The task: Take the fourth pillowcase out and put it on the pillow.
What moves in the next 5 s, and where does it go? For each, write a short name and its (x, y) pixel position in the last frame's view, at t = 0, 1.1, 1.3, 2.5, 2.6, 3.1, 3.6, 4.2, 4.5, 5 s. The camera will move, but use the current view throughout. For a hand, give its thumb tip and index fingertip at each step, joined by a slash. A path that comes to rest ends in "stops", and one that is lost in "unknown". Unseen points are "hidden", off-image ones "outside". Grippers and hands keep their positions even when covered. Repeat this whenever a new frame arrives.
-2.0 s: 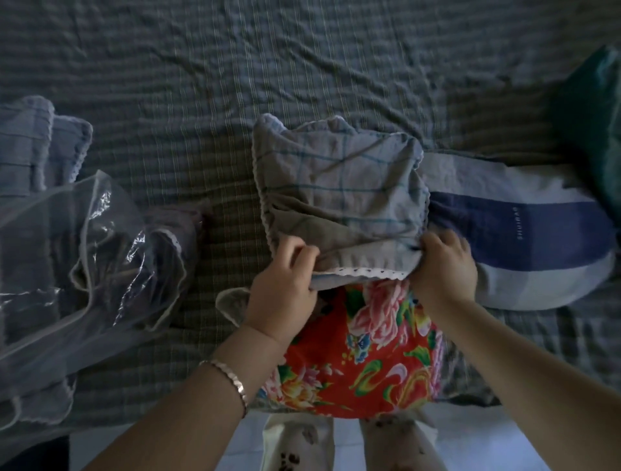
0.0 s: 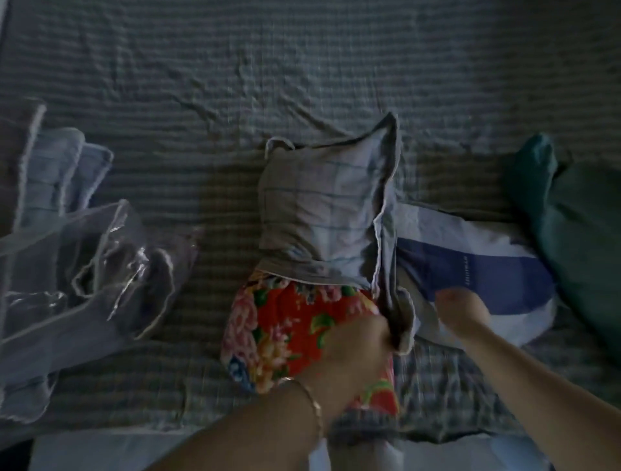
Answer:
grey plaid pillowcase with teal lines: (330, 214) (323, 224) (338, 222) (340, 226) (335, 213) (311, 172) (305, 209) (339, 209) (348, 201) (310, 86)
red floral pillow: (301, 335) (303, 323) (326, 327) (328, 335) (339, 316) (352, 336) (335, 396) hidden hidden (291, 120)
left hand: (375, 322)/(376, 316) (250, 286)/(260, 295) (306, 291)/(306, 311) (304, 289)/(301, 304) (303, 274)/(308, 290) (337, 182)/(356, 171) (297, 264)/(298, 240) (328, 277)/(325, 284) (319, 312)/(298, 305) (278, 251)/(264, 259)
right hand: (436, 296)/(434, 307) (361, 300)/(358, 308) (421, 322)/(410, 322) (354, 327)/(357, 315) (371, 289)/(375, 276) (384, 213)/(411, 154) (367, 252)/(359, 236) (426, 240)/(439, 214) (436, 228)/(444, 204) (400, 69)/(401, 34)

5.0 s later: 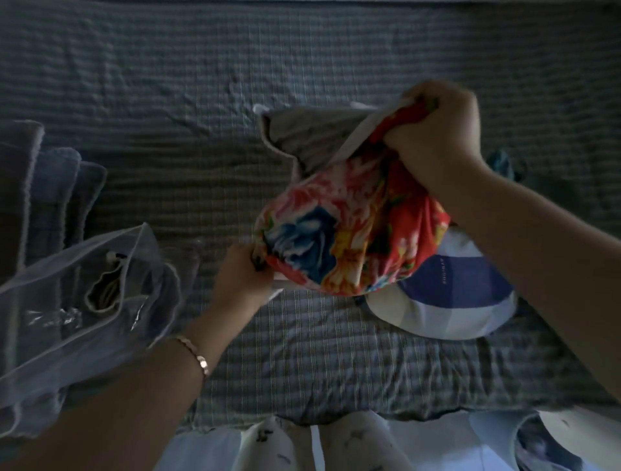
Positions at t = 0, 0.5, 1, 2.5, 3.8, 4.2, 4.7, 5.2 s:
grey plaid pillowcase with teal lines: (315, 136) (320, 187) (312, 198) (315, 226) (338, 228) (325, 238) (326, 238) (320, 231)
red floral pillow: (349, 223) (336, 275) (324, 282) (315, 293) (347, 297) (322, 284) stops
left hand: (287, 267)/(275, 275) (261, 307)/(269, 294) (336, 377)/(321, 368) (265, 338)/(260, 347) (387, 335)/(392, 342) (281, 285)/(274, 287) (264, 285)/(265, 288) (263, 288)/(263, 288)
right hand: (389, 129)/(389, 106) (376, 236)/(385, 219) (347, 248)/(346, 233) (265, 317)/(266, 329) (394, 331)/(401, 344) (384, 285)/(386, 293) (303, 316)/(297, 312) (269, 281)/(265, 285)

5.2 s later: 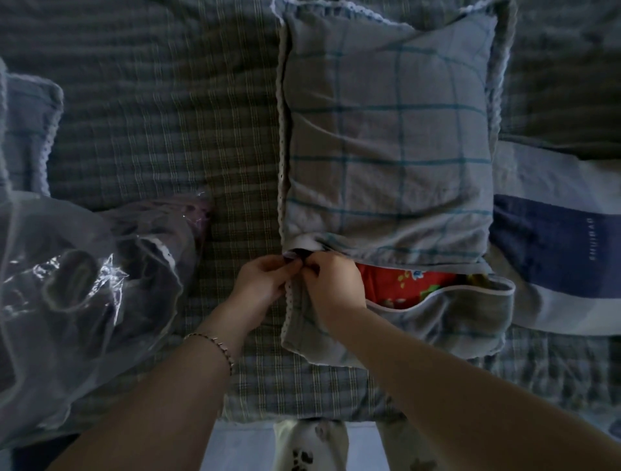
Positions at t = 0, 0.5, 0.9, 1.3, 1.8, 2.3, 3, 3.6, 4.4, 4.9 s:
grey plaid pillowcase with teal lines: (388, 175) (386, 188) (383, 191) (373, 188) (401, 235) hidden hidden hidden outside outside
left hand: (298, 264)/(299, 263) (320, 271)/(322, 247) (365, 278)/(353, 280) (323, 278)/(278, 287) (302, 190)/(286, 206) unknown
right hand: (308, 258)/(302, 260) (422, 272)/(422, 279) (497, 268)/(495, 283) (437, 268)/(458, 286) (541, 246)/(568, 230) unknown

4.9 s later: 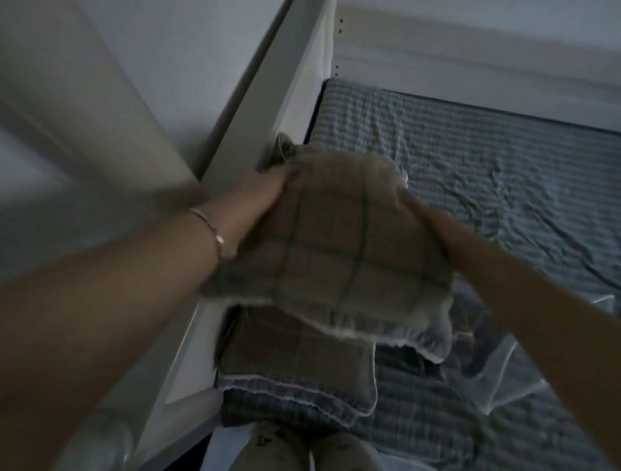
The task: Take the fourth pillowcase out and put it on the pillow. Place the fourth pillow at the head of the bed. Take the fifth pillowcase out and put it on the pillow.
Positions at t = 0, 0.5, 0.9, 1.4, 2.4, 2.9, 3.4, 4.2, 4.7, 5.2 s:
grey plaid pillowcase with teal lines: (335, 248) (322, 276) (330, 254) (336, 240) (324, 262) (343, 226) stops
clear plastic bag: (500, 354) (500, 354) (500, 354) (500, 354) (500, 354) (500, 354) (528, 358) (518, 326) (563, 340) (517, 283)
brown pillowcase with white trim: (471, 335) (471, 335) (471, 335) (471, 335) (471, 335) (471, 335) (471, 335) (591, 315) outside outside
left hand: (290, 161)/(275, 176) (273, 255)/(256, 253) (299, 178)/(283, 184) (345, 186)/(339, 159) (296, 298)/(284, 272) (350, 283)/(340, 278) (505, 327)/(500, 326) (509, 273)/(490, 284) (577, 240)/(602, 253) outside
right hand: (398, 190)/(392, 214) (377, 299)/(383, 304) (368, 196)/(378, 207) (352, 184)/(370, 159) (313, 321)/(332, 293) (399, 334)/(391, 343) (540, 390)/(533, 386) outside outside unknown

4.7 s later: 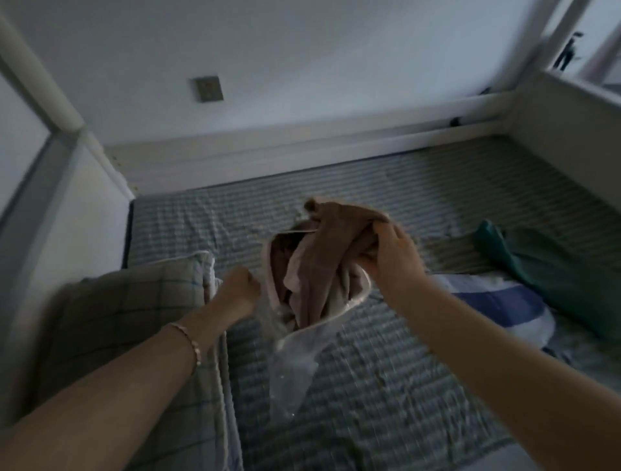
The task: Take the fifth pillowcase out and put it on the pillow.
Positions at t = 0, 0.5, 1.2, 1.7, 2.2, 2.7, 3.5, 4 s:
clear plastic bag: (296, 350) (252, 323) stops
brown pillowcase with white trim: (325, 262) (344, 228) (477, 390) (542, 373) (502, 390) (564, 397) (516, 320) (405, 308)
left hand: (250, 281)/(250, 288) (236, 202)/(253, 216) (500, 306)/(511, 320) outside (476, 363)/(461, 318) outside (529, 272)/(516, 269) (412, 226)/(397, 210)
right hand: (371, 220)/(362, 225) (464, 132)/(445, 135) (534, 278)/(545, 263) (575, 358)/(597, 354) (608, 324)/(587, 323) outside/(607, 303) (613, 320)/outside (459, 363)/(439, 334)

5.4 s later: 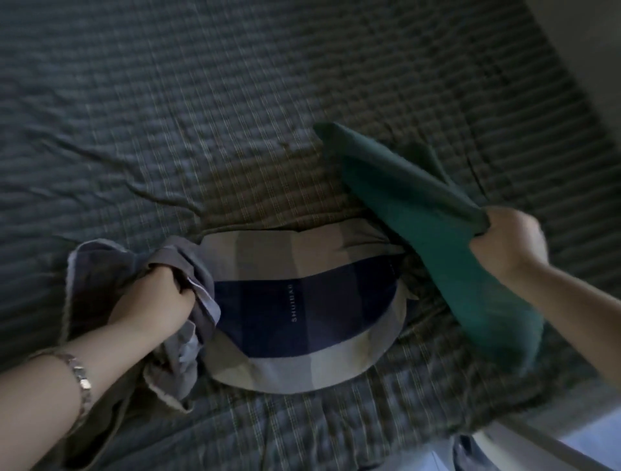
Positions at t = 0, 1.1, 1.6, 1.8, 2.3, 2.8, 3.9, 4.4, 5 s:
brown pillowcase with white trim: (146, 320) (59, 420) (42, 428) (58, 416) outside outside outside outside outside
dark green pillow: (441, 238) (199, 398) (209, 433) (231, 389) (245, 373) outside outside outside hidden
left hand: (190, 283)/(183, 291) (10, 405)/outside outside outside outside outside outside outside outside
right hand: (481, 241)/(472, 234) (234, 365)/(249, 330) (244, 373)/(257, 360) (266, 382)/(283, 339) (258, 355)/(271, 279) outside outside/(101, 430) outside outside

